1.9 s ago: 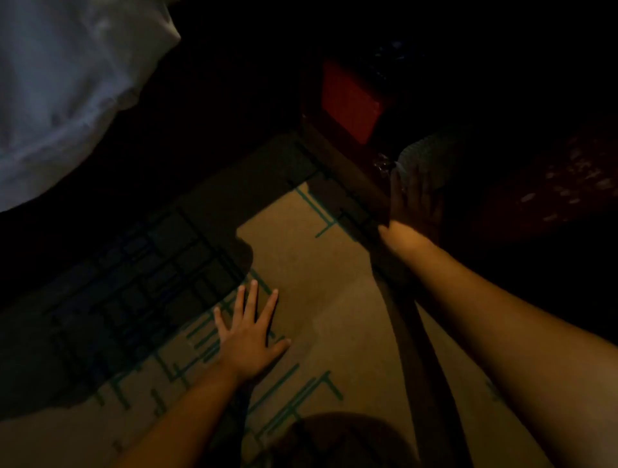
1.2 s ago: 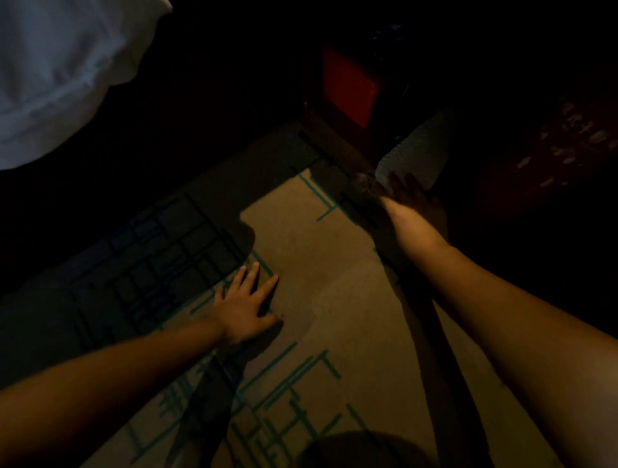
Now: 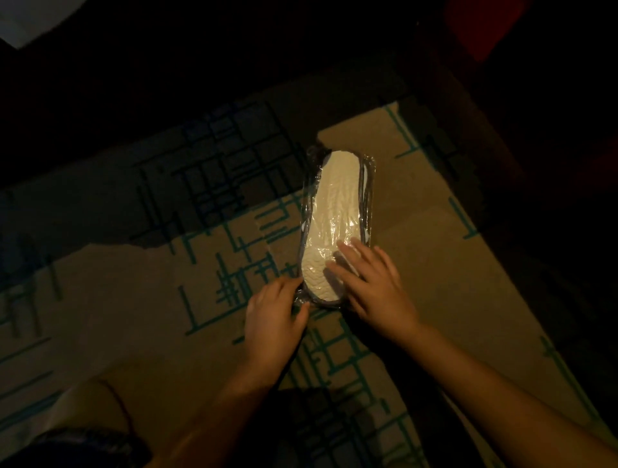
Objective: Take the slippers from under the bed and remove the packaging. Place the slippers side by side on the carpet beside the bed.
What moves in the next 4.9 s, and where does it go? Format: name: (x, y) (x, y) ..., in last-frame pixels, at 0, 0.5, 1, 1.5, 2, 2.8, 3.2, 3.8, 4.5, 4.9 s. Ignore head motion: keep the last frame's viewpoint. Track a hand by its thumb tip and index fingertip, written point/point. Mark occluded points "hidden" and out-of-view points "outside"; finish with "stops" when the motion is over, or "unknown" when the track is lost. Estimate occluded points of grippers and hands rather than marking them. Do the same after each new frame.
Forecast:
white slipper with grey trim: (334, 224) (327, 213) (329, 214) (340, 225) (349, 226) (333, 256) (322, 283) (268, 251) (315, 247) (303, 236)
white slipper with grey trim: (365, 207) (357, 194) (360, 197) (372, 212) (380, 222) (368, 252) (358, 285) (302, 243) (348, 242) (330, 233)
clear plastic wrapper: (337, 225) (331, 215) (330, 222) (341, 230) (350, 227) (369, 189) (383, 167) (373, 171) (399, 155) (399, 155)
left hand: (308, 299)/(301, 271) (311, 307)/(313, 304) (336, 338)/(342, 303) (316, 302)/(316, 296) (321, 290)/(316, 286) (311, 320)/(308, 313) (281, 352)/(278, 327) (257, 320)/(251, 295) (305, 312)/(278, 295) (329, 301)/(297, 261)
right hand: (342, 289)/(327, 257) (325, 258)/(311, 229) (324, 258)/(314, 223) (323, 270)/(321, 232) (362, 257)/(380, 248) (377, 213)/(389, 213) (393, 210)/(406, 201) (346, 249)/(347, 218) (338, 271)/(337, 258) (323, 270)/(322, 252)

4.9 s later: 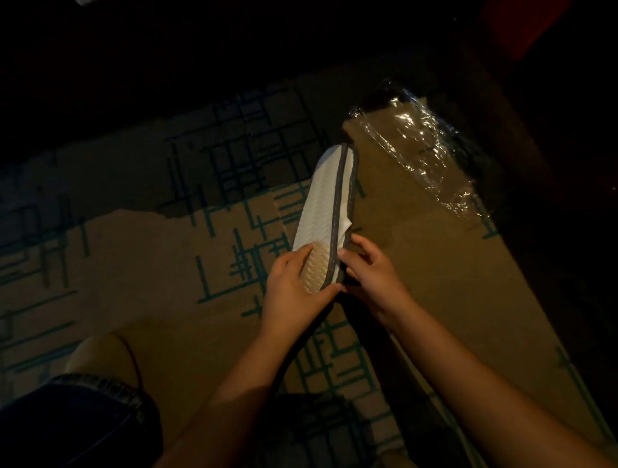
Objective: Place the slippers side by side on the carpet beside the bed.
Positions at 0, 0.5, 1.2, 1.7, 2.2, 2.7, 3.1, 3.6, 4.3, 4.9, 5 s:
white slipper with grey trim: (320, 216) (299, 228) (257, 240) (240, 247) (264, 238) (282, 209) (284, 199) (286, 169) (281, 153) (281, 148) (280, 148)
white slipper with grey trim: (346, 216) (385, 202) (306, 234) (307, 229) (318, 223) (336, 199) (339, 182) (338, 146) (333, 136) stops
left hand: (339, 282)/(311, 241) (281, 279)/(287, 269) (253, 288)/(246, 271) (269, 296)/(229, 241) (298, 306)/(276, 247) (312, 282)/(298, 219) (314, 269)/(301, 210) (313, 237)/(300, 182) (311, 218)/(295, 166) (304, 213)/(295, 177) (305, 213)/(295, 177)
right hand: (336, 251)/(337, 235) (410, 234)/(411, 211) (318, 250)/(318, 227) (304, 294)/(292, 243) (327, 288)/(321, 230) (335, 268)/(329, 212) (345, 251)/(334, 200) (340, 213)/(331, 165) (341, 198)/(331, 154) (349, 195)/(338, 160) (348, 195)/(337, 160)

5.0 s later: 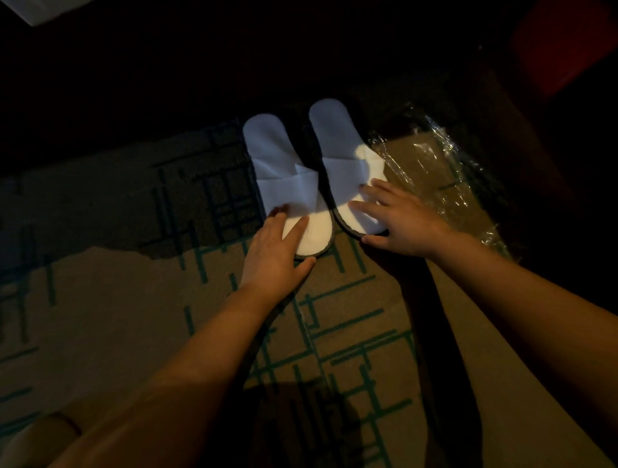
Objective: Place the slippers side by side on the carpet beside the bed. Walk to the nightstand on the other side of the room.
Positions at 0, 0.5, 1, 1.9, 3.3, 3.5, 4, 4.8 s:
left hand: (313, 258)/(301, 214) (299, 295)/(292, 262) unknown
right hand: (362, 238)/(350, 197) (362, 270)/(368, 240) unknown

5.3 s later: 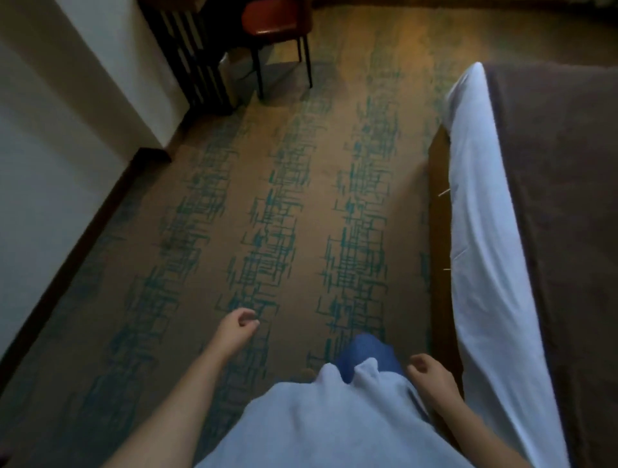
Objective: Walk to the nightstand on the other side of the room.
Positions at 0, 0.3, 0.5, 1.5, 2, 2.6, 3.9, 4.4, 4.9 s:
left hand: (254, 326)/(252, 319) (300, 247)/(299, 246) (319, 216)/(318, 216) (373, 46)/(373, 49) (394, 22)/(396, 20) outside outside outside outside
right hand: (408, 368)/(411, 360) (421, 283)/(421, 285) (433, 206)/(434, 208) (437, 88)/(436, 92) (466, 16)/(465, 23) (482, 10)/(483, 17) outside outside outside

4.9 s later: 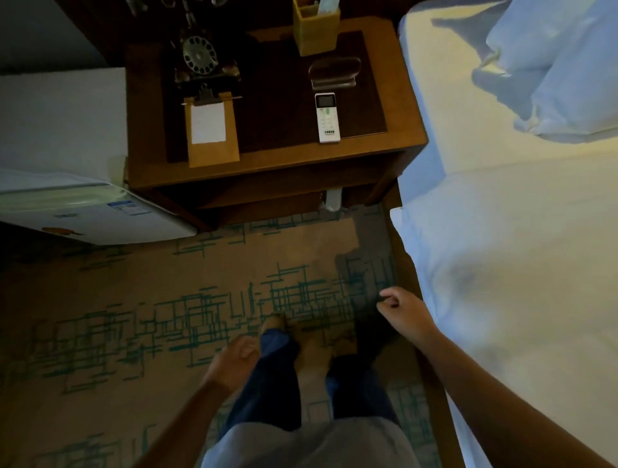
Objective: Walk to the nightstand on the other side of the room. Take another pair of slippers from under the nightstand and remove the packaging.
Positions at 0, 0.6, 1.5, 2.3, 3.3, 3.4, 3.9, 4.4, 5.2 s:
white slipper with grey trim: (333, 199) (333, 199) (333, 199) (333, 195) (332, 259) (332, 260) (336, 257) stops
clear plastic wrapper: (331, 202) (331, 202) (331, 202) (331, 199) (332, 259) (332, 259) (335, 258) (336, 260) (338, 262)
left hand: (255, 353)/(262, 349) (294, 254)/(295, 250) (309, 256)/(304, 242) (309, 257)/(304, 240) (322, 285)/(323, 281) (322, 283)/(323, 282) (309, 284)/(307, 279) (320, 280)/(320, 275) (322, 275)/(322, 274)
right hand: (377, 301)/(377, 293) (353, 250)/(352, 245) (331, 249)/(331, 232) (332, 216)/(330, 205) (334, 280)/(329, 271) (334, 278)/(328, 268) (328, 272)/(329, 259) (327, 273)/(330, 259) (345, 268)/(352, 267)

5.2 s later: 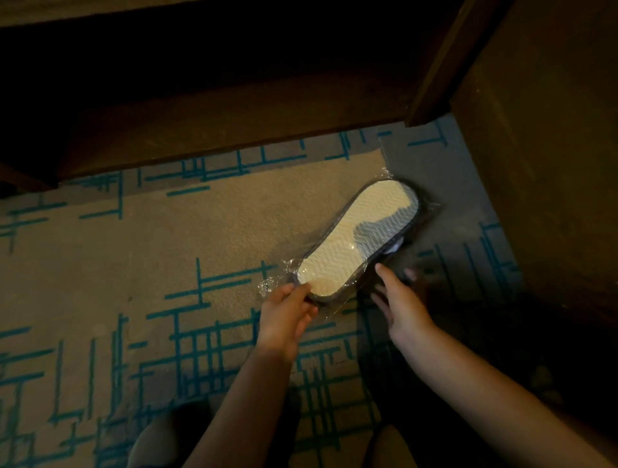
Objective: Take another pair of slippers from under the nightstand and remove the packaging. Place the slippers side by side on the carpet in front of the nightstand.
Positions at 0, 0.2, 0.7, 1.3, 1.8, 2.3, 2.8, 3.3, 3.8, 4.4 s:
white slipper with grey trim: (357, 239) (355, 238) (357, 252) (314, 284) (360, 300) (363, 299) (361, 296) (368, 281) (384, 260) (351, 345)
white slipper with grey trim: hidden hidden hidden (339, 300) (365, 309) (393, 319) (391, 320) (341, 315) (351, 302) (306, 362)
clear plastic wrapper: (355, 243) (355, 239) (377, 214) (434, 157) (336, 165) (345, 190) (293, 201) stops
left hand: (310, 287)/(311, 284) (320, 292)/(319, 288) (315, 311)/(315, 291) (255, 330)/(257, 312) (302, 334)/(304, 319) (302, 330)/(307, 313) (300, 324)/(302, 312) (283, 303)/(295, 302) (281, 297)/(288, 281) (316, 257)/(315, 269)
right hand: (374, 267)/(392, 264) (362, 264)/(361, 258) (389, 228)/(390, 226) (412, 182)/(402, 180) (314, 214)/(305, 216) (370, 256)/(372, 222) (349, 257)/(348, 215) (351, 313)/(343, 297) (381, 230)/(374, 228) (360, 304)/(362, 306)

